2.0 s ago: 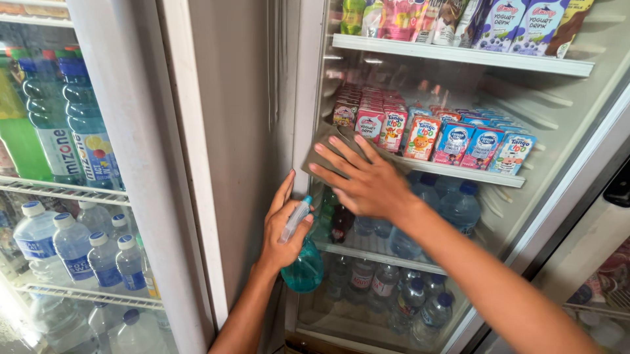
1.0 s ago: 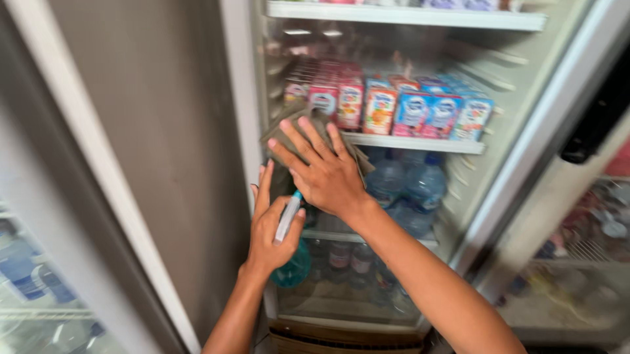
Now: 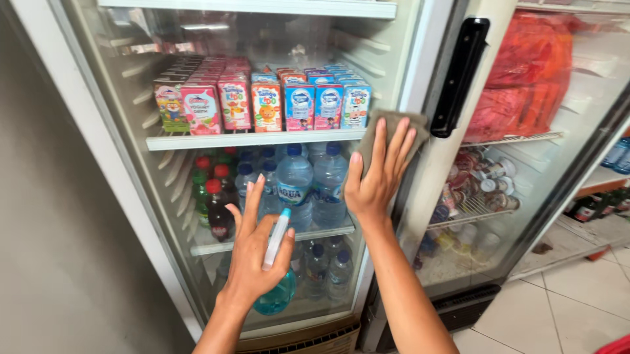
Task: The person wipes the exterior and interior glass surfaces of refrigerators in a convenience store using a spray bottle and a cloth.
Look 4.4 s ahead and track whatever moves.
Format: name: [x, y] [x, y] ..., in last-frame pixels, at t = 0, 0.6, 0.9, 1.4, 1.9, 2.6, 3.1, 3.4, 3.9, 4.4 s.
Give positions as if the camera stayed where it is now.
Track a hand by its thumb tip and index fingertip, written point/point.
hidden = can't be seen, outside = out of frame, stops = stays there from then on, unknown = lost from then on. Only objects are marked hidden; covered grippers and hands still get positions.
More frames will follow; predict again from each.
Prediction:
teal spray bottle: [278, 281] [184, 308] [149, 324] [143, 330] [149, 326] [186, 307] [238, 301] [259, 305] [290, 302] [277, 312]
folded olive-brown cloth: [390, 138] [188, 140] [160, 200] [124, 192] [158, 172] [187, 188] [351, 190] [286, 172] [350, 213] [359, 200]
left hand: [288, 233]/[285, 225] [185, 253]/[184, 249] [151, 262]/[148, 258] [155, 270]/[155, 269] [159, 269]/[161, 264] [185, 257]/[182, 253] [244, 255]/[241, 244] [265, 262]/[261, 251] [295, 258]/[292, 249] [279, 270]/[277, 260]
right hand: [354, 155]/[379, 121] [167, 180]/[151, 141] [160, 233]/[118, 212] [123, 226]/[80, 204] [141, 208]/[113, 173] [179, 220]/[145, 196] [331, 195]/[357, 168] [274, 205]/[263, 177] [327, 230]/[330, 205] [332, 212]/[352, 184]

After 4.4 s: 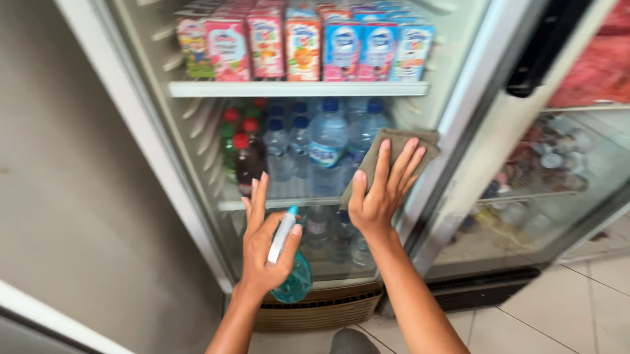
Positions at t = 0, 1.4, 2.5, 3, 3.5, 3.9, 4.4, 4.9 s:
teal spray bottle: [292, 269] [191, 285] [195, 280] [213, 278] [275, 285] [306, 282] [344, 271] [328, 275]
folded olive-brown cloth: [392, 159] [204, 183] [210, 178] [234, 170] [381, 179] [356, 161] [430, 196] [416, 193]
left hand: [297, 228]/[295, 217] [198, 239]/[194, 231] [188, 232]/[192, 232] [209, 234]/[209, 226] [285, 246]/[279, 236] [317, 249]/[310, 237] [366, 227]/[361, 223] [349, 229]/[341, 226]
right hand: [358, 171]/[385, 140] [209, 207]/[173, 191] [204, 210]/[182, 185] [218, 197]/[204, 169] [356, 188]/[381, 161] [334, 189]/[335, 163] [424, 201]/[433, 178] [407, 197]/[421, 172]

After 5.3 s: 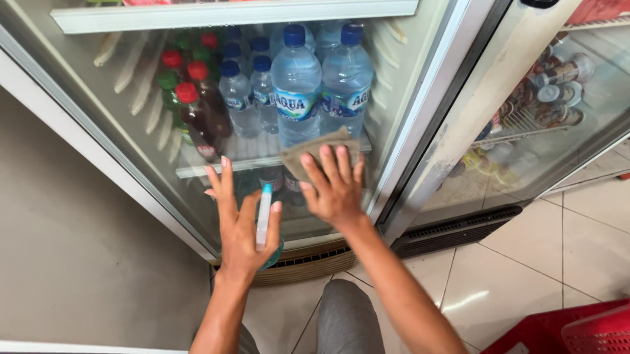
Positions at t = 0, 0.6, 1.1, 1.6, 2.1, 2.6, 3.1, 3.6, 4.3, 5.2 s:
teal spray bottle: [268, 236] [235, 253] [185, 260] [173, 266] [171, 270] [185, 268] [238, 262] [264, 252] [278, 247] [190, 268]
folded olive-brown cloth: [321, 157] [295, 154] [169, 144] [221, 142] [243, 186] [182, 166] [330, 150] [327, 160] [379, 156] [204, 189]
left hand: [276, 203]/[265, 191] [230, 217]/[226, 207] [181, 220]/[174, 214] [176, 225]/[175, 218] [179, 231]/[175, 223] [190, 233]/[185, 223] [246, 231]/[241, 220] [275, 225]/[268, 211] [287, 220]/[282, 207] [161, 230]/[181, 223]
right hand: [307, 176]/[312, 149] [263, 175]/[279, 143] [155, 180]/[135, 143] [199, 170]/[186, 137] [224, 200]/[208, 181] [188, 196]/[156, 175] [307, 166]/[328, 134] [296, 188]/[308, 150] [344, 171]/[384, 138] [204, 217]/[174, 195]

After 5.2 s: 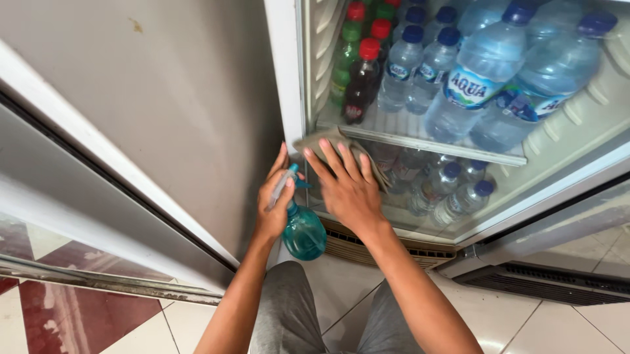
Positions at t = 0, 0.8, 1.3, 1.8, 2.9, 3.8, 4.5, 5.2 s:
teal spray bottle: [300, 222] [288, 223] [285, 217] [286, 224] [339, 234] [409, 251] [413, 247] [376, 247]
folded olive-brown cloth: [337, 153] [330, 167] [317, 147] [351, 155] [464, 196] [477, 205] [507, 209] [453, 198]
left hand: [290, 178]/[302, 177] [284, 181]/[296, 183] [278, 179]/[290, 178] [289, 187]/[296, 186] [350, 212]/[347, 199] [427, 233]/[423, 216] [425, 224]/[419, 207] [379, 223]/[377, 214]
right hand: [325, 180]/[311, 150] [326, 188]/[301, 166] [313, 171]/[289, 143] [328, 172]/[321, 147] [425, 198]/[465, 185] [437, 209]/[476, 192] [480, 212]/[504, 194] [420, 197]/[464, 184]

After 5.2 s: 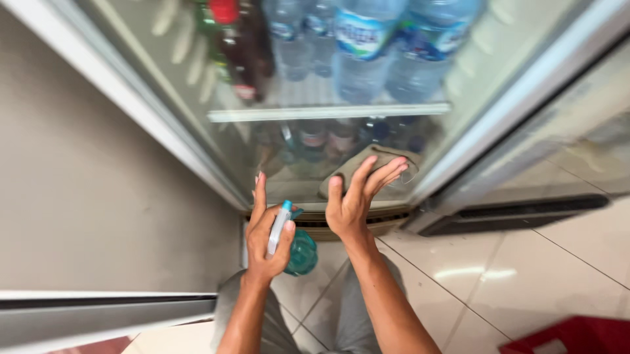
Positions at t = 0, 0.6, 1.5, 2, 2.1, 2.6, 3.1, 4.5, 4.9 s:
teal spray bottle: [294, 246] [226, 251] [217, 241] [248, 237] [264, 236] [317, 234] [337, 243] [250, 252] [326, 247]
folded olive-brown cloth: [366, 172] [278, 194] [281, 180] [290, 183] [326, 177] [357, 178] [396, 182] [266, 197] [407, 191]
left hand: [291, 220]/[291, 209] [218, 214]/[224, 211] [214, 206]/[222, 202] [255, 220]/[252, 207] [272, 221]/[268, 207] [328, 223]/[321, 206] [346, 226]/[341, 212] [239, 229]/[244, 223] [328, 233]/[329, 221]
right hand: [335, 178]/[373, 154] [285, 210]/[255, 192] [273, 191]/[253, 177] [288, 200]/[273, 181] [305, 188]/[300, 171] [327, 191]/[348, 165] [381, 186]/[412, 171] [277, 204]/[245, 195] [389, 196]/[402, 179]

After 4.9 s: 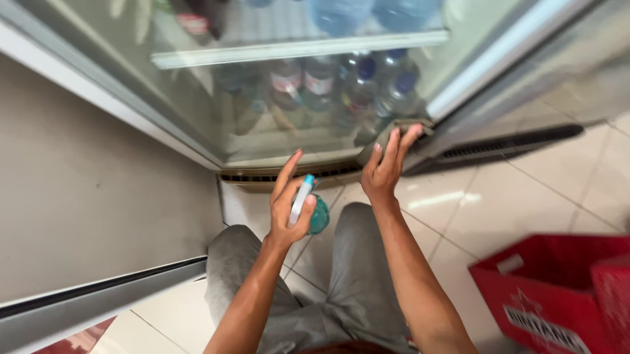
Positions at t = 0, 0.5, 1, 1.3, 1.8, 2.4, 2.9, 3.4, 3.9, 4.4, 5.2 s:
teal spray bottle: [312, 208] [421, 239] hidden hidden hidden hidden hidden hidden hidden hidden hidden
folded olive-brown cloth: [394, 141] [461, 170] outside hidden hidden hidden hidden hidden hidden hidden hidden
left hand: [312, 194]/[313, 180] [443, 200]/[445, 188] unknown
right hand: [375, 147]/[388, 128] [475, 188]/[485, 145] outside unknown

